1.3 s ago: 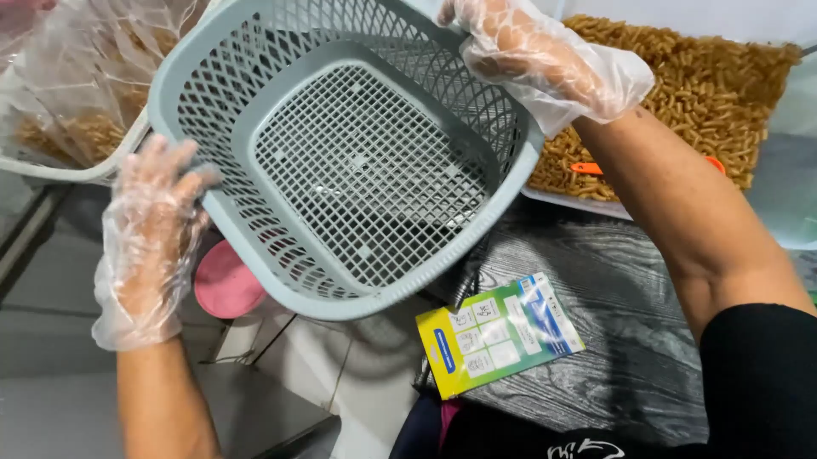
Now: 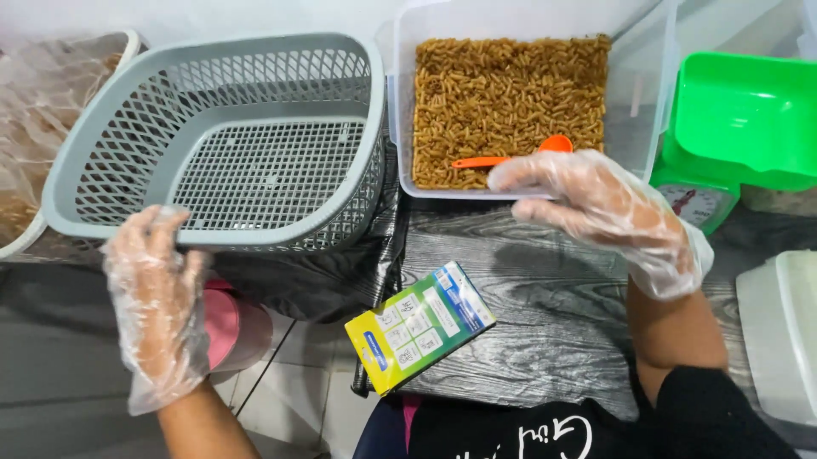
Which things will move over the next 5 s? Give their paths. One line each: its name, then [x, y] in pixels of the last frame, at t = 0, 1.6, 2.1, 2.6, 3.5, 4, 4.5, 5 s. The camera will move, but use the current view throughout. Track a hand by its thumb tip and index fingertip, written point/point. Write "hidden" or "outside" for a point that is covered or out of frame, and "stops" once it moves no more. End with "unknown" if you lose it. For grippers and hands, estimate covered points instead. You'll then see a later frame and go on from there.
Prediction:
gray plastic basket: [236, 150] [262, 167] stops
orange plastic scoop: [511, 158] [511, 158] [511, 158] [511, 158] [511, 158] [511, 158] [511, 158] [496, 177]
small clear plastic bag: hidden [581, 208] [590, 213] [595, 213] [529, 206] [495, 179] [484, 186] [442, 148]
yellow, green and blue label packet: [420, 326] [420, 326] [420, 326] [405, 313] [433, 323] stops
left hand: [195, 258]/[186, 214] [548, 253]/[549, 229] [555, 212]/[597, 194] [566, 229]/[565, 232] [511, 260]/[513, 103] [515, 232]/[489, 94] [512, 216]/[514, 130] [481, 157]/[423, 98]
right hand: [517, 213]/[496, 180] [758, 164]/[724, 159] [774, 166]/[767, 138] [697, 176]/[690, 154] [543, 183]/[522, 146] [552, 191]/[539, 157] [520, 187]/[510, 182] [500, 160]/[495, 141]

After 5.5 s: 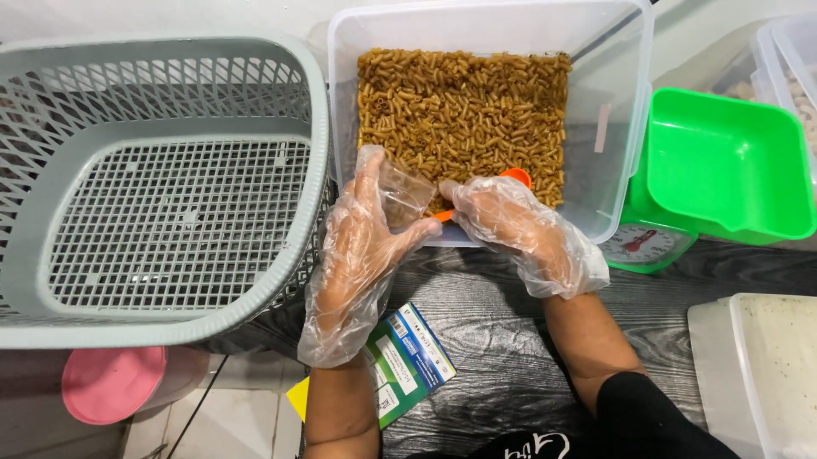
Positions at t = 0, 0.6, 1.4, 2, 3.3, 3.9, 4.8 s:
orange plastic scoop: [477, 201] [450, 194] [477, 178] [437, 176] [440, 177] [483, 194] [468, 152]
left hand: [439, 224]/[377, 150] [432, 220]/[367, 150] [436, 224]/[370, 150] [430, 223]/[380, 161] [432, 213]/[360, 138] [432, 217]/[376, 171] [440, 223]/[379, 150]
right hand: [456, 213]/[446, 193] [459, 197]/[435, 190] [471, 164]/[469, 176] [438, 183]/[434, 180] [466, 222]/[447, 210] [476, 188]/[476, 190] [491, 166]/[493, 159]

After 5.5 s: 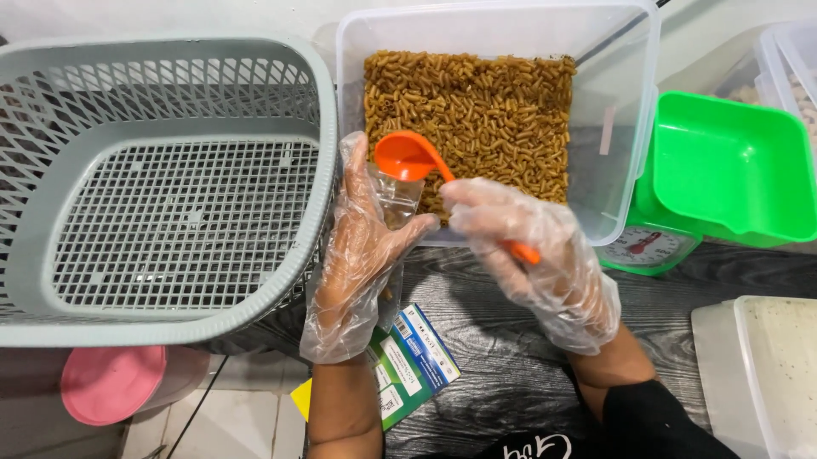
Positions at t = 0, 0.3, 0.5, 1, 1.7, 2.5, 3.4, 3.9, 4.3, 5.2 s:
orange plastic scoop: [447, 179] [489, 191] [470, 201] [446, 189] [445, 177] [506, 184] [443, 177] [462, 158] [434, 189] [481, 198]
right hand: [472, 237]/[453, 221] [487, 197]/[480, 185] [464, 207]/[462, 201] [444, 186]/[443, 186] [465, 216]/[455, 199] [495, 182]/[495, 175] [449, 178]/[441, 174] [488, 173]/[485, 161] [460, 238]/[439, 218] [474, 203]/[471, 194]

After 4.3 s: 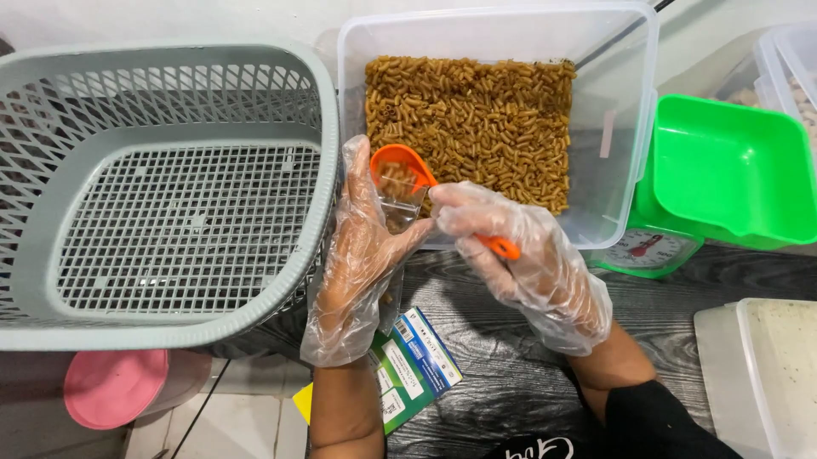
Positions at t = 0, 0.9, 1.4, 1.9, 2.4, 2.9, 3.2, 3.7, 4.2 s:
orange plastic scoop: [435, 191] [483, 200] [431, 198] [454, 179] [446, 174] [450, 166] [538, 152] [519, 177] [459, 178]
right hand: [462, 240]/[440, 220] [475, 205]/[473, 196] [437, 210]/[435, 206] [463, 175]/[460, 172] [468, 208]/[461, 188] [475, 229]/[454, 204] [535, 161]/[534, 149] [508, 172]/[508, 167] [457, 195]/[447, 183]

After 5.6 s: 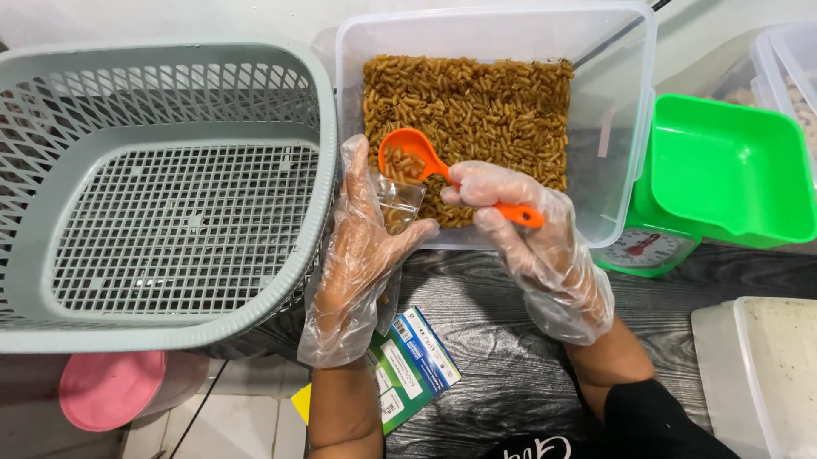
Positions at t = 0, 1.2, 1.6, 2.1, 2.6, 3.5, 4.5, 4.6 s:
orange plastic scoop: [446, 175] [435, 186] [474, 157] [477, 197] [448, 193] [452, 166] [491, 154] [487, 178]
left hand: [443, 219]/[358, 126] [441, 219]/[357, 129] [440, 219]/[356, 126] [442, 222]/[361, 129] [441, 219]/[357, 125] [441, 220]/[359, 127] [447, 233]/[371, 141] [439, 226]/[367, 141]
right hand: [472, 214]/[463, 192] [466, 245]/[447, 230] [493, 203]/[477, 185] [472, 197]/[466, 194] [442, 191]/[444, 192] [485, 191]/[478, 174] [516, 196]/[500, 183] [497, 193]/[485, 185]

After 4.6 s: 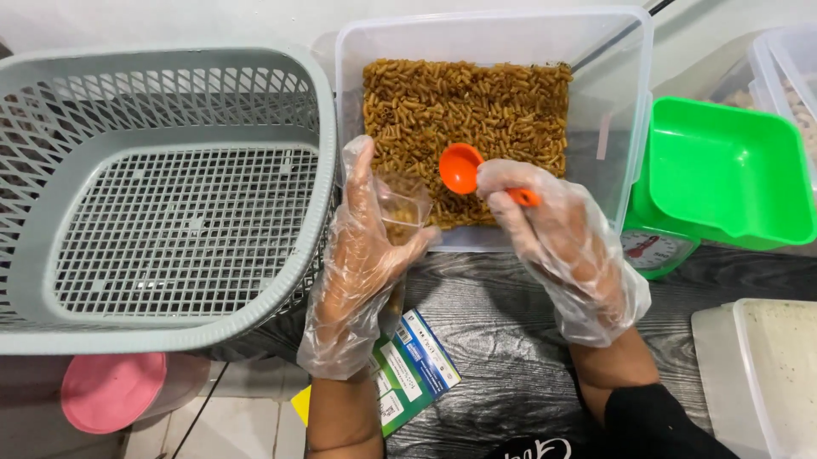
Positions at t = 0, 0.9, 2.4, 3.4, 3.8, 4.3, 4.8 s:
orange plastic scoop: [485, 179] [432, 193] [439, 180] [489, 162] [461, 181] [449, 178] [470, 162]
small clear plastic bag: [402, 226] [390, 215] stops
left hand: [438, 226]/[366, 142] [428, 217]/[352, 125] [436, 215]/[358, 128] [432, 211]/[347, 127] [433, 215]/[348, 126] [430, 211]/[346, 126] [436, 215]/[353, 128]
right hand: [495, 193]/[483, 185] [430, 192]/[428, 195] [476, 212]/[467, 196] [495, 174]/[488, 164] [453, 175]/[455, 172] [452, 166]/[450, 171] [509, 164]/[502, 155]

